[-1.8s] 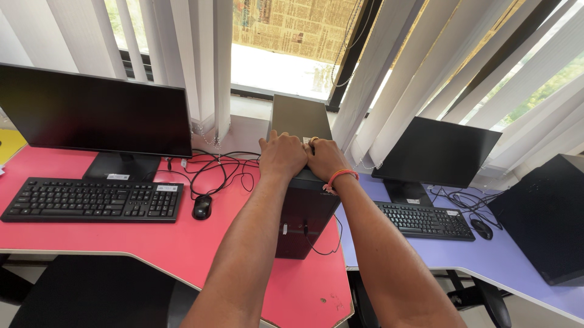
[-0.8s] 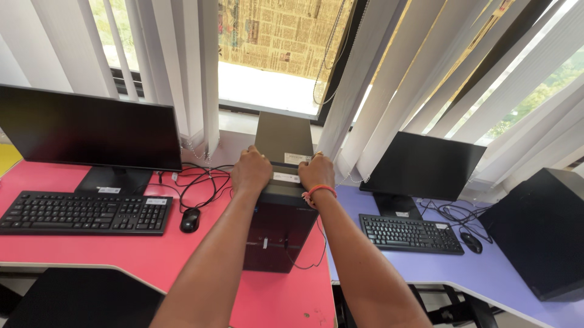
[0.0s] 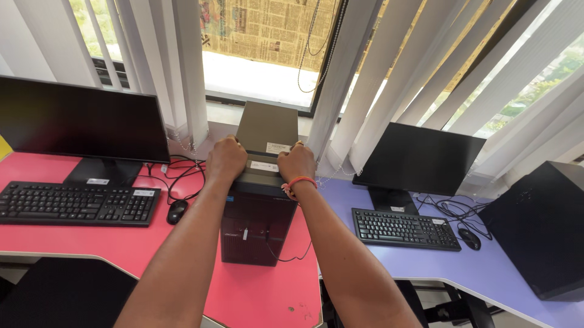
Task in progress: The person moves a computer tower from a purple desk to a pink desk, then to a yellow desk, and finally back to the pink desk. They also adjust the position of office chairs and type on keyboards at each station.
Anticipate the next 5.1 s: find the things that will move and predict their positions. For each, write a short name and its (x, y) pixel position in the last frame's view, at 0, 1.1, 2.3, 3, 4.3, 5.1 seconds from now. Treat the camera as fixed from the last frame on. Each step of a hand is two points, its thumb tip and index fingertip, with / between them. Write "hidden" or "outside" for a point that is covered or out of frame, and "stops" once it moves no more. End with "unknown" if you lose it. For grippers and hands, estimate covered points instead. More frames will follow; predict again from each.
left hand: (238, 143)/(235, 142) (248, 146)/(234, 140) (211, 189)/(226, 182) (228, 263)/(218, 253) (271, 326)/(256, 309) (274, 317)/(260, 312)
right hand: (287, 153)/(294, 150) (280, 151)/(290, 154) (289, 191)/(293, 182) (308, 286)/(312, 276) outside/(304, 310) outside/(303, 319)

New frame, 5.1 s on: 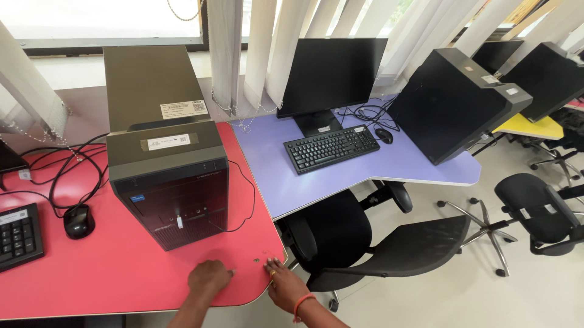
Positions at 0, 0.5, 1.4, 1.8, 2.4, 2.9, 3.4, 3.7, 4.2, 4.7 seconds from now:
black office chair with armrests: (347, 241) (347, 241) (373, 235) (375, 234) (374, 234) (360, 230) (348, 210) stops
left hand: (235, 273)/(219, 274) (298, 275)/(283, 270) (429, 247)/(413, 256) (424, 244)/(412, 250) (396, 237)/(382, 238) (338, 179)/(325, 173) (317, 152)/(297, 155) (317, 151)/(297, 154) (320, 151)/(297, 155) (329, 157)/(300, 149)
right hand: (269, 284)/(264, 262) (365, 245)/(363, 229) (444, 241)/(444, 250) (438, 237)/(438, 245) (440, 246)/(442, 250) (417, 224)/(410, 222) (377, 143)/(379, 138) (372, 143)/(377, 134) stops

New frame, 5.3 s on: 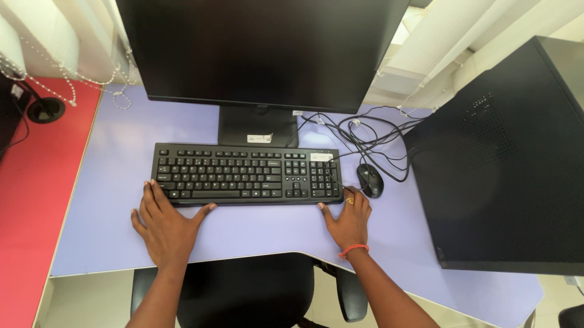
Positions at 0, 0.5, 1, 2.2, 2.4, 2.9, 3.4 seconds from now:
left hand: (216, 207)/(149, 183) (213, 207)/(149, 181) (211, 206)/(150, 181) (212, 205)/(152, 178) (212, 215)/(151, 183) (195, 258)/(161, 228) (235, 277)/(211, 250)
right hand: (320, 206)/(344, 189) (317, 207)/(343, 190) (317, 207)/(342, 189) (321, 203)/(343, 186) (323, 213)/(351, 196) outside/(365, 308) outside

